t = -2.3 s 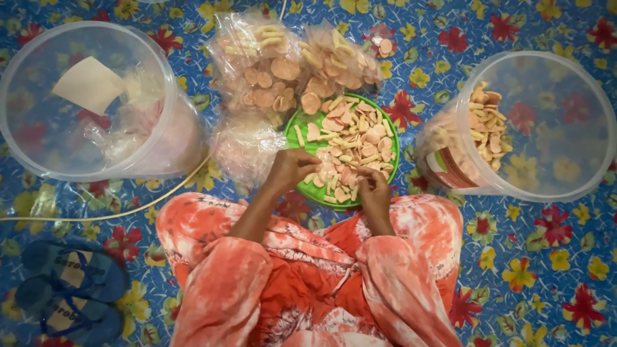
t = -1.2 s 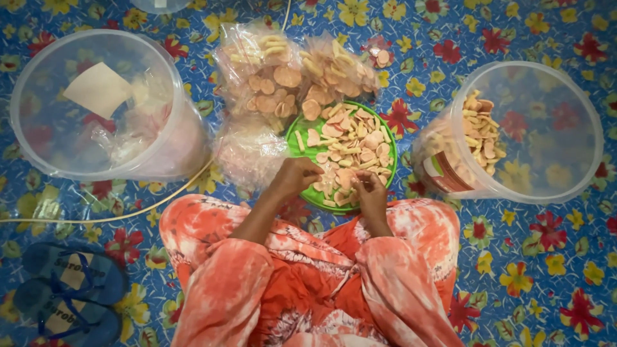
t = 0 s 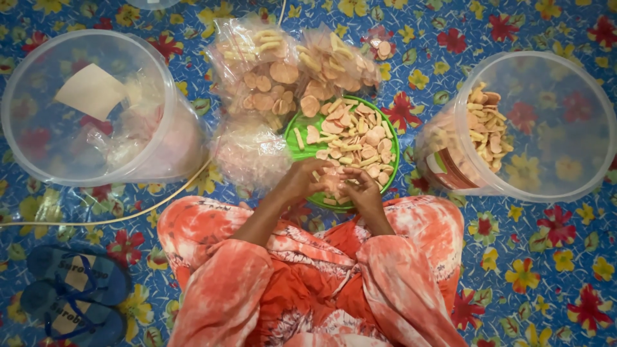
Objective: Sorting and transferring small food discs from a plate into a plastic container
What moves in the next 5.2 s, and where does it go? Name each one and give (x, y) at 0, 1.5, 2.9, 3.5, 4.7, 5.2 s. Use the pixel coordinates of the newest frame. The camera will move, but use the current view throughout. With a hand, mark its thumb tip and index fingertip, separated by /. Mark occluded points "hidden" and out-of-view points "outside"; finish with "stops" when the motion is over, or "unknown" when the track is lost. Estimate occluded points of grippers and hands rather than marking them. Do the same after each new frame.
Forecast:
small clear plastic snack bag: (332, 181) (328, 191) (330, 189) (329, 186) (276, 60) hidden
left hand: (328, 189)/(333, 165) (328, 184)/(328, 181) (326, 183)/(329, 182) (323, 178)/(324, 177) (283, 74)/(269, 58) (263, 152)/(255, 138)
right hand: (338, 186)/(345, 168) (332, 195)/(334, 182) (339, 186)/(338, 183) (341, 184)/(341, 183) (349, 178)/(348, 172) (345, 181)/(345, 175)

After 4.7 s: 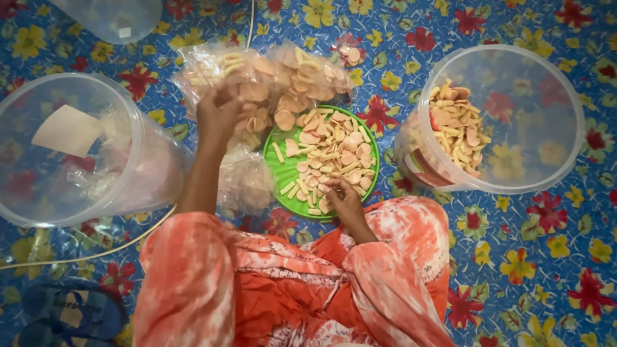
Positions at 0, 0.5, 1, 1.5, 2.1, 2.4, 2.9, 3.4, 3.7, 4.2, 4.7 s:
small clear plastic snack bag: hidden hidden (240, 169) (264, 198) (305, 201) (298, 197) (306, 194) (309, 204) (311, 200) (307, 204) (307, 197)
left hand: (243, 97)/(229, 83) (239, 173)/(230, 160) (249, 170)/(232, 162) (269, 188)/(271, 184) (294, 209)/(299, 198) (290, 196)/(288, 190) (297, 191)/(296, 189) (309, 202)/(305, 201) (303, 199)/(299, 199) (307, 205)/(303, 200) (299, 195)/(305, 187)
right hand: (326, 189)/(326, 183) (324, 192)/(324, 187) (324, 196)/(323, 190) (320, 195)/(318, 190) (316, 199)/(317, 196) (323, 192)/(324, 189) (317, 196)/(319, 192) (311, 207)/(314, 204) (320, 197)/(323, 196) (318, 205)/(311, 200) (319, 203)/(315, 196)

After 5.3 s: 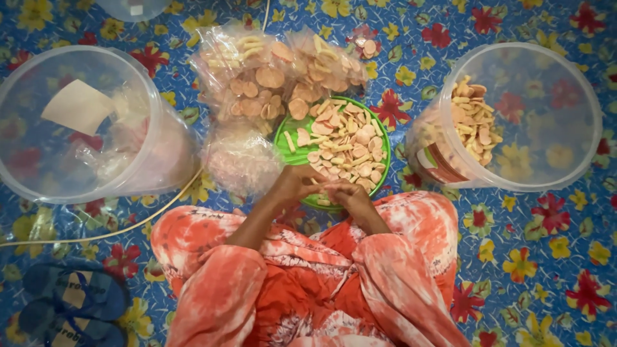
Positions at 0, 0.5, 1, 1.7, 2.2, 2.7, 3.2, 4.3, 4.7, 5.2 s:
left hand: (327, 190)/(328, 179) (314, 174)/(314, 165) (314, 177)/(314, 168) (320, 187)/(321, 177) (323, 189)/(328, 179) (324, 189)/(330, 172) (324, 188)/(330, 171) (314, 181)/(320, 167) (315, 181)/(321, 168) (319, 185)/(325, 172)
right hand: (331, 194)/(324, 187) (375, 176)/(371, 167) (364, 176)/(364, 170) (341, 186)/(343, 180) (337, 185)/(338, 179) (334, 190)/(337, 175) (337, 189)/(342, 177) (362, 188)/(366, 181) (355, 185)/(359, 179) (341, 187)/(342, 177)

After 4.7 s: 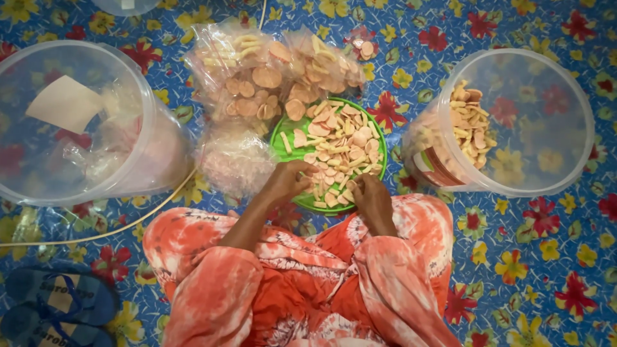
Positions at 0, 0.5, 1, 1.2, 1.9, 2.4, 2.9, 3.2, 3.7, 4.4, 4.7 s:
small clear plastic snack bag: (323, 181) (327, 187) (327, 191) (326, 193) (324, 190) (321, 189) (315, 194) (316, 195) (318, 196) (320, 191) (316, 172)
left hand: (311, 184)/(317, 171) (315, 189)/(321, 176) (316, 193)/(322, 178) (316, 194)/(322, 179) (317, 194)/(325, 174) (318, 186)/(323, 170) (316, 184)/(317, 183) (318, 184)/(318, 182) (317, 186)/(318, 185) (314, 182)/(315, 179) (308, 171)/(309, 164)
right hand: (352, 189)/(356, 183) (337, 190)/(338, 180) (339, 189)/(340, 181) (334, 191)/(337, 182) (327, 194)/(330, 183) (326, 196)/(329, 180) (326, 199)/(329, 181) (327, 197)/(327, 188) (328, 195)/(329, 190) (334, 189)/(335, 185) (336, 186)/(339, 181)

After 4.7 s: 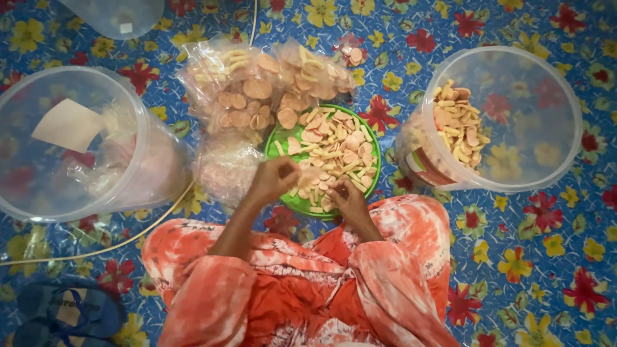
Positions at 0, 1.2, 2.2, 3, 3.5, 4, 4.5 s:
small clear plastic snack bag: hidden (247, 161) (274, 204) (306, 198) (264, 181) (301, 193) (315, 198)
left hand: (298, 178)/(299, 170) (256, 181)/(253, 163) (273, 195)/(274, 190) (297, 197)/(297, 193) (265, 170)/(261, 162) (299, 195)/(299, 183) (316, 194)/(312, 192)
right hand: (329, 191)/(332, 186) (326, 197)/(328, 192) (319, 200)/(317, 193) (320, 199)/(319, 196) (329, 185)/(328, 183) (324, 193)/(326, 189) (317, 202)/(318, 199)

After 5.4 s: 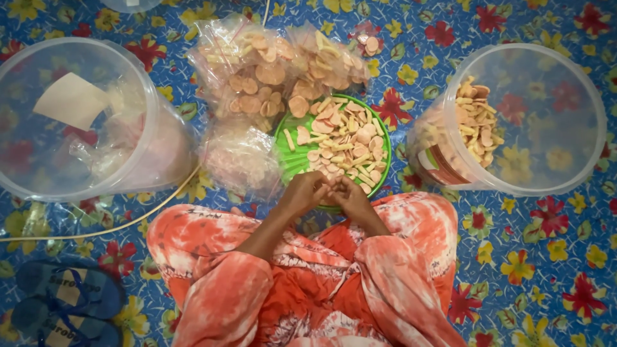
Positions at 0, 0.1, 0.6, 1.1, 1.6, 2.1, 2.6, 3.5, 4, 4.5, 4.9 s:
small clear plastic snack bag: (329, 189) (329, 188) (328, 189) (327, 190) (329, 192) (333, 184) (327, 176) (321, 165) (313, 149) (312, 145) (308, 145)
left hand: (329, 190)/(330, 183) (327, 190)/(329, 183) (329, 190)/(330, 187) (324, 188)/(320, 187) (328, 191)/(325, 186) (333, 196)/(333, 175) (320, 176)/(322, 165) (313, 168)/(315, 159) (305, 154)/(305, 144) (304, 149)/(304, 139) (301, 149)/(301, 139)
right hand: (326, 194)/(329, 183) (328, 190)/(327, 183) (332, 187)/(331, 186) (333, 189)/(333, 187) (338, 190)/(330, 189) (337, 187)/(334, 185) (360, 177)/(357, 170) (346, 166)/(352, 154) (329, 122)/(338, 98) (324, 148)/(326, 128) (367, 152)/(366, 140)

